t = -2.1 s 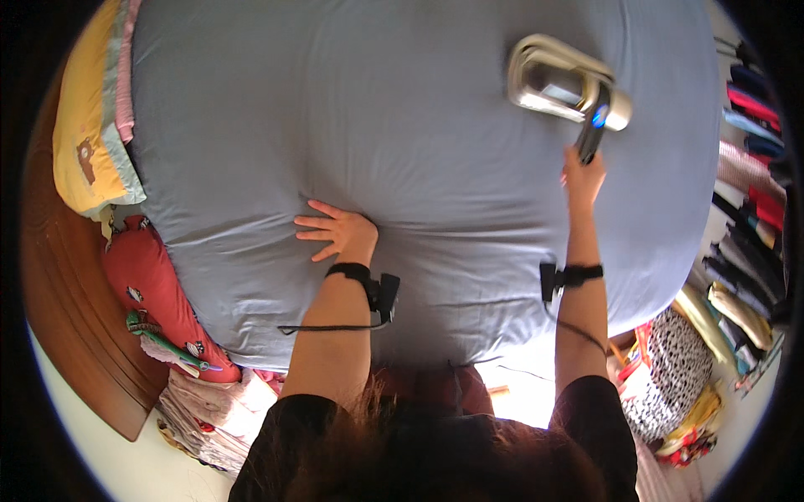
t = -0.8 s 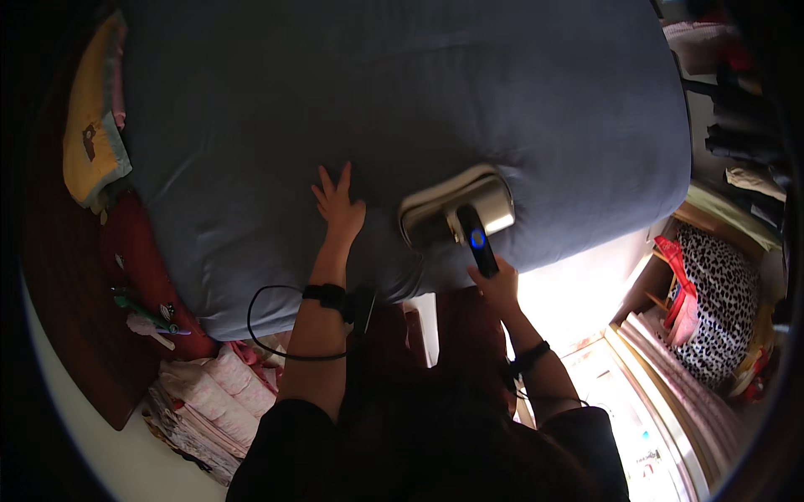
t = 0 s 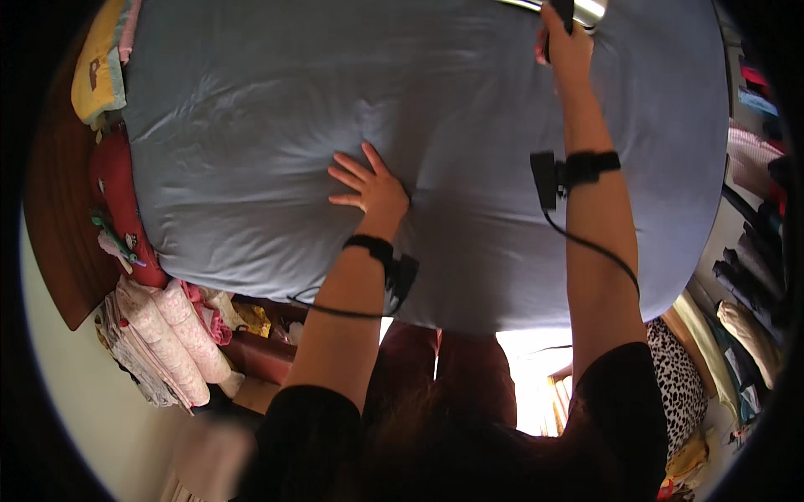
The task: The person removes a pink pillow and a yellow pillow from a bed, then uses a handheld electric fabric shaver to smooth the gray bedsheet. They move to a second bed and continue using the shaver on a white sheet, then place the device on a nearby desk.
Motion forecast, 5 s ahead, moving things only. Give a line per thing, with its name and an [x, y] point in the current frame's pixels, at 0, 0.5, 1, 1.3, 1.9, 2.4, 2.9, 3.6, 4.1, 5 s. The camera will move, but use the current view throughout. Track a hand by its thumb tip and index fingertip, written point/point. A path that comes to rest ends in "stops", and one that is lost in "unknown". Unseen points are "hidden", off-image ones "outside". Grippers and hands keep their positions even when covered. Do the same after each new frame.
gold handheld fabric cleaner: [563, 8] [481, 257] [571, 155] [676, 75] [578, 237] [577, 217] [657, 251] [652, 87] [685, 196] [699, 138]
left hand: [382, 186]/[358, 143] [353, 192]/[357, 142] [469, 241]/[433, 200] [463, 241]/[433, 214] [454, 246]/[439, 212] [503, 286]/[481, 268] [605, 276]/[578, 268] [611, 276]/[591, 268] [611, 298]/[589, 292] [691, 208]/[665, 224]
right hand: [542, 8]/[542, 27] [483, 310]/[490, 309] [558, 203]/[556, 214] [674, 82]/[667, 91] [579, 286]/[583, 283] [590, 239]/[593, 223] [671, 279]/[673, 267] [664, 101]/[660, 99] [709, 212]/[707, 202] [727, 135]/[721, 121]

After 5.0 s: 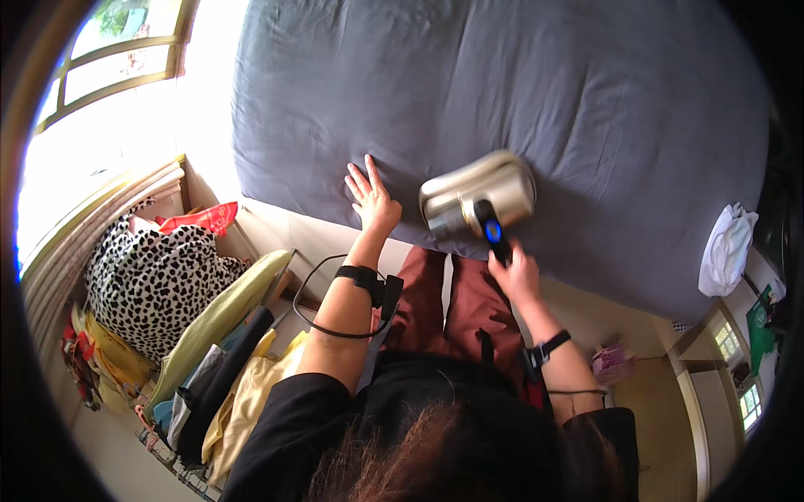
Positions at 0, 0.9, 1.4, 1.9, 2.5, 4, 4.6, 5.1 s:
gold handheld fabric cleaner: [479, 200] [526, 237] [624, 48] [617, 103] [614, 95] [647, 161] [653, 192] [636, 281]
left hand: [387, 207]/[366, 158] [452, 200]/[429, 149] [491, 222]/[463, 183] [522, 192]/[491, 180] unknown
right hand: [492, 250]/[505, 244] [519, 280]/[523, 288] [615, 61]/[613, 75] [624, 154]/[627, 162] [627, 141]/[631, 147] [643, 204]/[642, 212] [650, 225]/[648, 230] [651, 303]/[655, 299]

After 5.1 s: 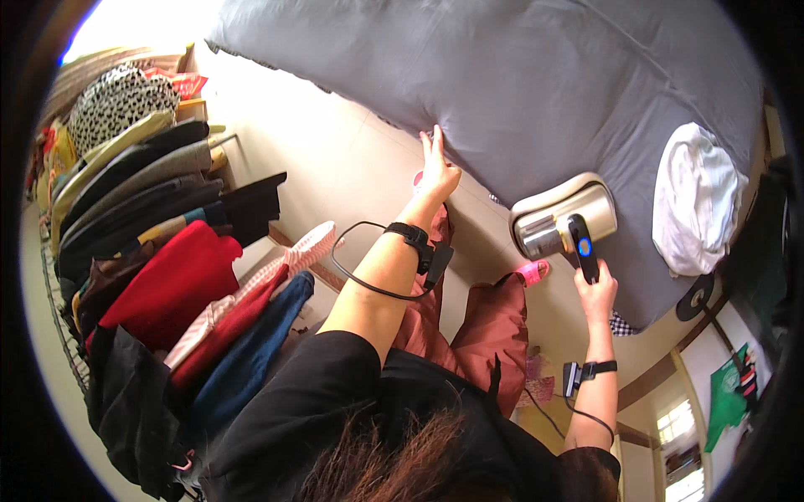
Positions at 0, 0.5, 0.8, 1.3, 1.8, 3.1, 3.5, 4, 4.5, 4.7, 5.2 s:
gold handheld fabric cleaner: [564, 221] [389, 54] [380, 72] [641, 278] [655, 303] [709, 176] [662, 66] [744, 201] [717, 67] [754, 128] [715, 38]
crumpled white and pale blue cloth: [696, 201] [696, 201] [696, 201] [696, 201] [696, 201] [629, 252] [629, 254] [644, 258] [729, 214] [739, 219] [739, 219]
left hand: [453, 170]/[436, 127] [377, 189]/[377, 172] [378, 174]/[380, 157] [580, 207]/[587, 187] [684, 256]/[715, 209] [649, 251]/[637, 245] [655, 251]/[645, 255] [656, 265]/[646, 256] [721, 210]/[707, 201] [731, 163]/[720, 142] [742, 155]/[719, 124]
right hand: [581, 261]/[589, 259] [414, 79]/[432, 67] [400, 105]/[417, 92] [626, 320]/[635, 313] [650, 336]/[657, 329] [725, 213]/[725, 208] [671, 90]/[674, 89] [758, 229]/[760, 223] [734, 96]/[725, 83] [773, 154]/[769, 143] [737, 64]/[737, 65]

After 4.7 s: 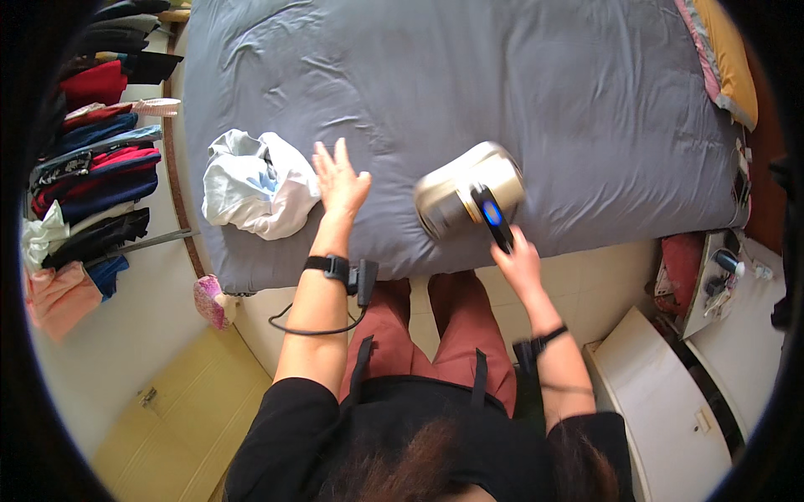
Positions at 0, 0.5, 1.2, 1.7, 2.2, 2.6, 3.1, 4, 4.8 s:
gold handheld fabric cleaner: [470, 191] [484, 76] [483, 119] [401, 4] [506, 108] [529, 50] outside outside [577, 75]
left hand: [359, 178]/[333, 140] [433, 208]/[402, 152] [446, 220]/[417, 165] [450, 219]/[424, 163] [450, 214]/[424, 166] [464, 128]/[433, 91] [468, 124]/[438, 102] [450, 119]/[416, 89] [504, 199]/[499, 148]
right hand: [492, 242]/[502, 231] [504, 115]/[513, 123] [524, 156]/[530, 153] [423, 24]/[433, 26] [564, 126]/[552, 110] [574, 76]/[576, 70] outside [612, 3]/[618, 11] [608, 112]/[609, 112]

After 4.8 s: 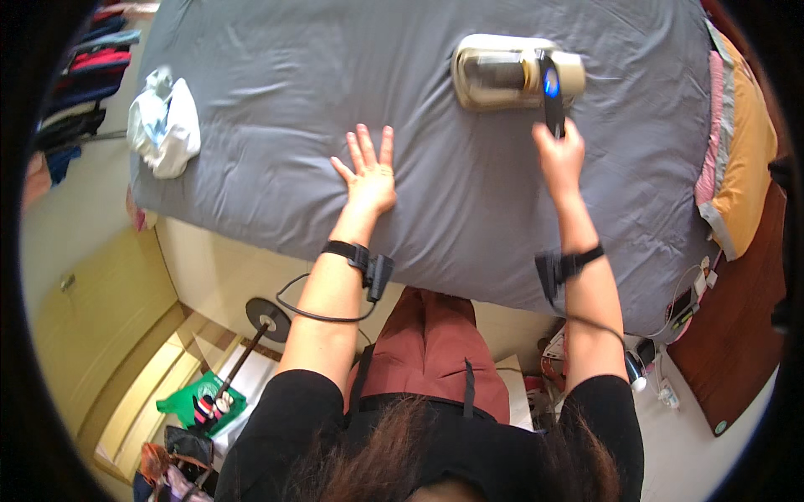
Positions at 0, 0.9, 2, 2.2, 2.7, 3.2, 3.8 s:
gold handheld fabric cleaner: [520, 75] [595, 232] [602, 87] [604, 105] [611, 37] [679, 83] [635, 24]
left hand: [377, 181]/[389, 125] [439, 219]/[444, 198] [503, 213]/[483, 194] [509, 182]/[486, 169] [510, 184]/[484, 175] [587, 107]/[578, 52] [588, 106]/[575, 55]
right hand: [540, 131]/[546, 132] [584, 276]/[589, 275] [627, 145]/[632, 139] [626, 164]/[630, 152] [635, 95]/[639, 83] [677, 125]/[678, 130] [654, 68]/[655, 60]

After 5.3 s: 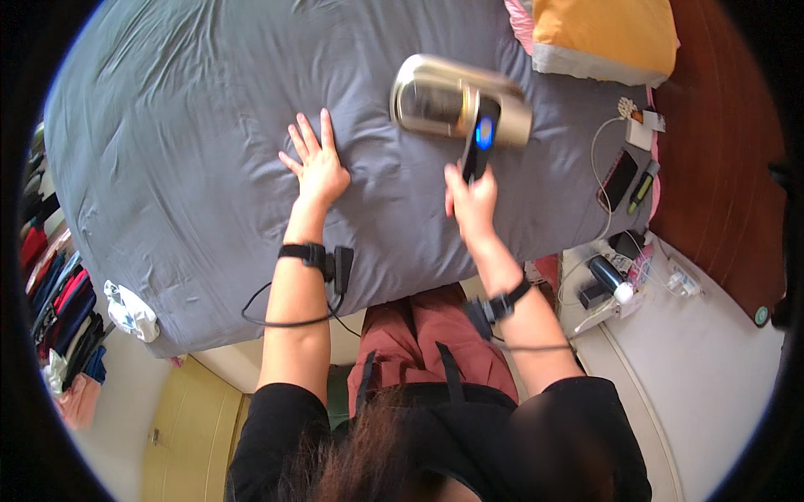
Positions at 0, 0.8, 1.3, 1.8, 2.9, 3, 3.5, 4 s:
gold handheld fabric cleaner: [462, 105] [533, 197] [506, 165] [404, 196] [376, 257] [341, 269] [253, 297] [260, 208]
left hand: [330, 167]/[322, 112] [361, 222]/[355, 154] [376, 266]/[384, 211] [414, 317]/[419, 279] [311, 299]/[304, 290] [300, 305]/[294, 297] [262, 326]/[252, 321] [263, 311]/[230, 304]
right hand: [451, 170]/[462, 172] [520, 244]/[524, 247] [489, 218]/[492, 228] [464, 229]/[463, 215] [424, 264]/[425, 256] [383, 274]/[383, 267] [283, 296]/[280, 288] [293, 224]/[293, 210]

